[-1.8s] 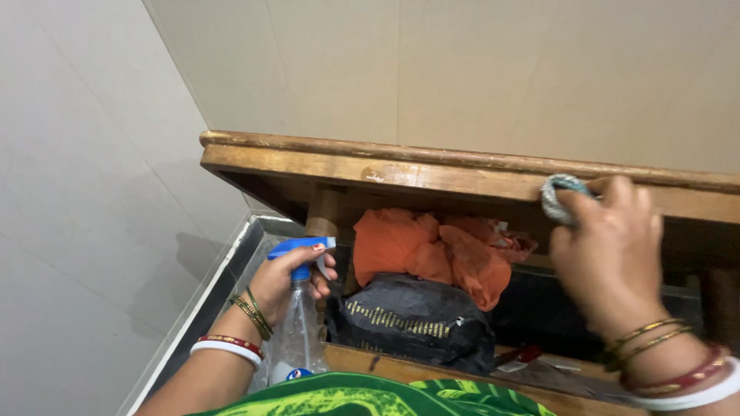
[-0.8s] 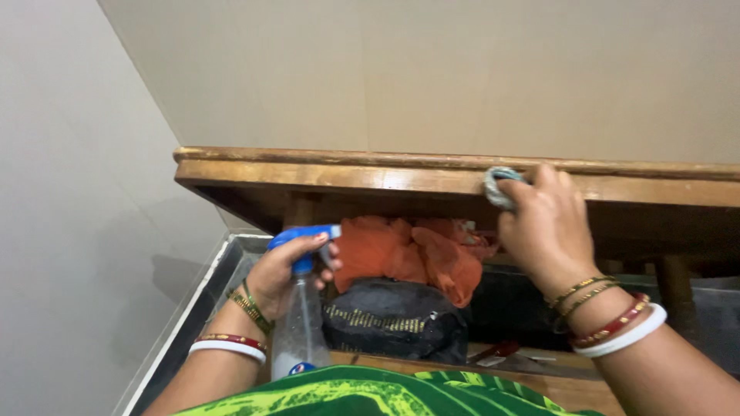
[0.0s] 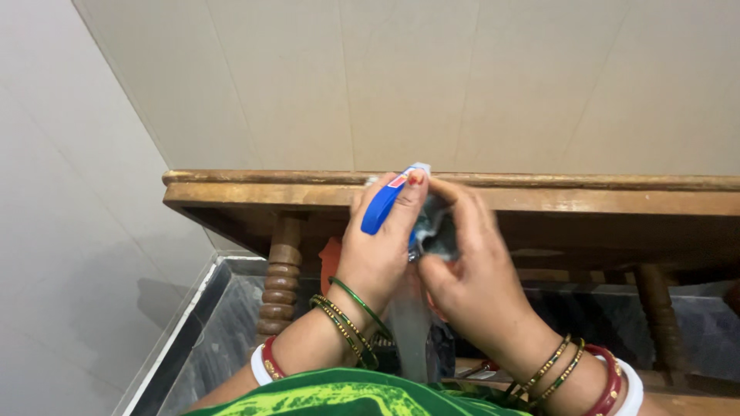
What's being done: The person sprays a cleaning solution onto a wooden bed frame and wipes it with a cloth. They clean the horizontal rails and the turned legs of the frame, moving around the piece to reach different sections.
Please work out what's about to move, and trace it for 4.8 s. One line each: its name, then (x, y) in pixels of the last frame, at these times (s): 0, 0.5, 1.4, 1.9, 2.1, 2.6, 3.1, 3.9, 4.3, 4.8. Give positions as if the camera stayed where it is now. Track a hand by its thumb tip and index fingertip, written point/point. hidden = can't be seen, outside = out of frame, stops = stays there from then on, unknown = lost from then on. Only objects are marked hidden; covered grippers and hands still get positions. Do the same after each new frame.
clear spray bottle with blue trigger head: (407, 283) (387, 310) (379, 296) (477, 254) (492, 255) (478, 253) (478, 254) (476, 257) (476, 258) (484, 263)
teal and white cleaning cloth: (432, 226) (355, 218) (191, 207) (326, 191) (353, 188) (176, 198) (292, 206) (162, 221) (238, 215) (329, 229)
left hand: (410, 185)/(417, 184) (421, 248)/(352, 194) (184, 186)/(160, 185) (360, 204)/(342, 174) (387, 209)/(390, 195) (174, 194)/(169, 182) (288, 186)/(278, 177) (136, 196)/(126, 195) (218, 193)/(208, 186) (326, 206)/(318, 196)
right hand: (439, 256)/(437, 181) (369, 244)/(375, 218) (315, 230)/(320, 218) (430, 192)/(440, 185) (448, 195)/(452, 187) (443, 205)/(440, 193) (444, 206)/(441, 196) (443, 213)/(440, 201) stops

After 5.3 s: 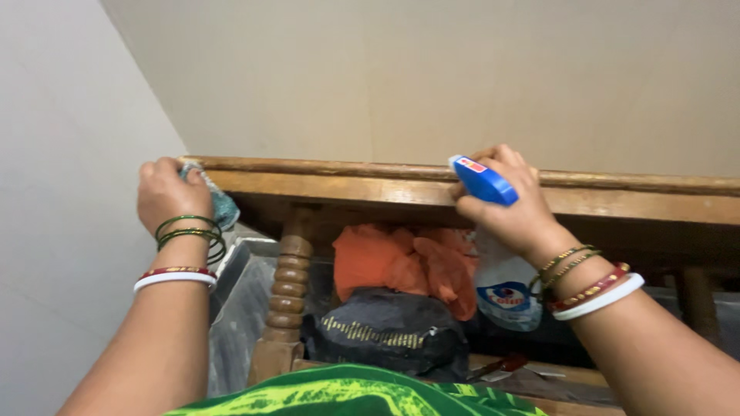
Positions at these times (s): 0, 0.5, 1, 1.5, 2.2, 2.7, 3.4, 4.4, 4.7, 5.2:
clear spray bottle with blue trigger head: (503, 257) (495, 256) (502, 259) (439, 268) (341, 276) (472, 264) (512, 266) (518, 270) stops
teal and white cleaning cloth: (213, 196) (323, 208) (333, 212) (207, 207) (211, 211) (312, 212) (224, 200) (367, 211) (313, 193) (465, 213)
left hand: (195, 173)/(182, 171) (313, 179)/(298, 175) (327, 189)/(319, 176) (191, 176)/(184, 174) (197, 177)/(192, 174) (305, 187)/(295, 183) (216, 175)/(207, 167) (360, 177)/(359, 173) (304, 159)/(300, 153) (468, 186)/(471, 175)
right hand: (463, 206)/(459, 193) (460, 205)/(455, 193) (462, 208)/(456, 195) (387, 223)/(392, 208) (259, 212)/(285, 213) (428, 182)/(442, 189) (484, 192)/(480, 191) (497, 197)/(492, 190) (500, 200)/(496, 193) (495, 205)/(489, 191)

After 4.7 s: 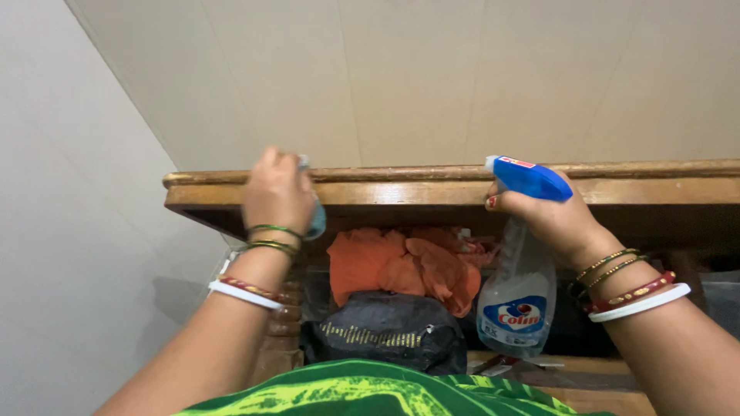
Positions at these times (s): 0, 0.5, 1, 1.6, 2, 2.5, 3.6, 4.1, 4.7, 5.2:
clear spray bottle with blue trigger head: (519, 266) (521, 271) (518, 271) (518, 268) (517, 272) (515, 271) outside outside outside outside
teal and white cleaning cloth: (312, 206) (466, 215) (286, 274) (299, 256) (299, 239) (301, 269) (689, 201) (694, 193) (733, 187) (728, 190)
left hand: (301, 172)/(297, 167) (467, 189)/(469, 178) (278, 249)/(266, 246) (302, 260)/(277, 246) (286, 228)/(267, 228) (299, 285)/(301, 256) (683, 201)/(684, 180) (677, 200)/(691, 172) (706, 208)/(720, 170) (700, 213)/(713, 174)
right hand: (500, 200)/(495, 193) (495, 205)/(488, 192) (494, 208)/(489, 201) (496, 210)/(491, 201) (493, 214)/(490, 206) (492, 214)/(487, 205) outside outside outside outside

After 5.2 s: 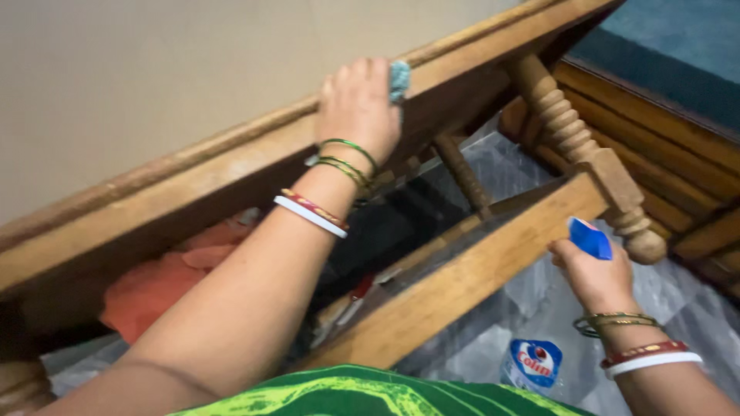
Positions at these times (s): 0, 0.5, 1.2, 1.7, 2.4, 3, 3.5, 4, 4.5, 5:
clear spray bottle with blue trigger head: (552, 318) (677, 341) (609, 232) (612, 199) (680, 240) (682, 222) (666, 185) (676, 200) (709, 210) (706, 206)
teal and white cleaning cloth: (398, 83) (347, 101) (366, 105) (383, 91) (530, 187) (517, 213) (503, 183) (508, 135) (543, 119) (521, 119)
left hand: (392, 110)/(382, 74) (346, 103)/(332, 91) (371, 107)/(352, 87) (387, 107)/(370, 80) (513, 164)/(501, 136) (512, 184)/(507, 188) (488, 154)/(492, 158) (497, 106)/(495, 107) (543, 108)/(532, 95) (535, 119)/(491, 117)
right hand: (555, 243)/(561, 249) (662, 247)/(660, 242) (601, 153)/(599, 133) (592, 114)/(591, 108) (631, 176)/(625, 167) (621, 161)/(614, 158) (594, 119)/(593, 115) (604, 136)/(605, 140) (647, 153)/(635, 151) (646, 158)/(640, 154)

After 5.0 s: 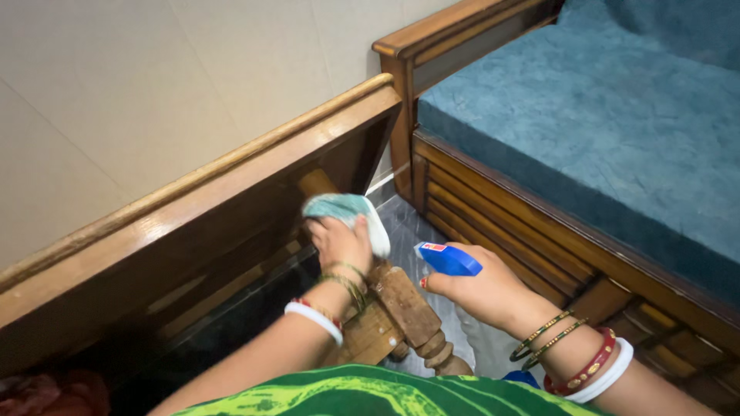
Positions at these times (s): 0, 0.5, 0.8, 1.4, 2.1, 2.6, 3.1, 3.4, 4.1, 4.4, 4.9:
clear spray bottle with blue trigger head: (486, 335) (494, 342) (491, 341) (496, 349) (491, 353) (488, 345) (445, 308) (451, 324) (473, 335) (480, 342) (484, 345)
teal and white cleaning cloth: (349, 216) (324, 178) (384, 259) (399, 244) (340, 247) (340, 245) (337, 251) (339, 251) (368, 215) (383, 243) (381, 243)
left hand: (360, 217)/(320, 215) (323, 170)/(306, 186) (393, 280)/(379, 256) (400, 251)/(387, 245) (311, 214)/(341, 219) (310, 224)/(331, 219) (325, 220)/(341, 215) (322, 218)/(338, 221) (388, 245)/(366, 240) (392, 236)/(372, 237) (363, 273)/(385, 252)
right hand: (425, 283)/(431, 270) (434, 294)/(446, 286) (434, 292)/(445, 286) (437, 297)/(446, 290) (432, 300)/(439, 295) (421, 289)/(424, 281) (391, 237)/(395, 243) (394, 257)/(392, 254) (417, 271)/(415, 256) (427, 280)/(428, 270) (430, 288)/(435, 284)

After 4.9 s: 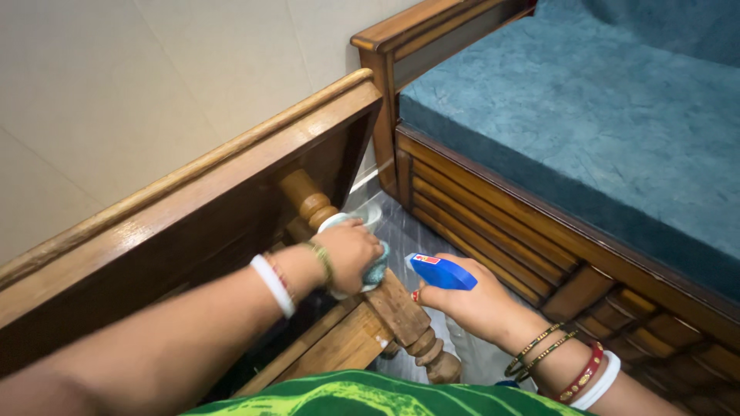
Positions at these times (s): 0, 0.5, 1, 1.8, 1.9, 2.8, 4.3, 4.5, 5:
teal and white cleaning cloth: (368, 248) (360, 235) (365, 276) (354, 258) (353, 264) (368, 272) (308, 262) (354, 238) (351, 248)
left hand: (350, 281)/(372, 257) (346, 281)/(375, 258) (344, 288)/(364, 269) (334, 258)/(358, 243) (325, 264)/(349, 250) (345, 271)/(367, 255) (273, 235)/(300, 230) (313, 195)/(329, 209) (316, 220)/(346, 226)
right hand: (419, 295)/(425, 290) (418, 297)/(424, 290) (421, 289)/(431, 286) (423, 285)/(428, 277) (422, 283)/(428, 275) (418, 291)/(422, 281) (414, 292)/(417, 284) (415, 297)/(418, 289) (424, 300)/(429, 293)

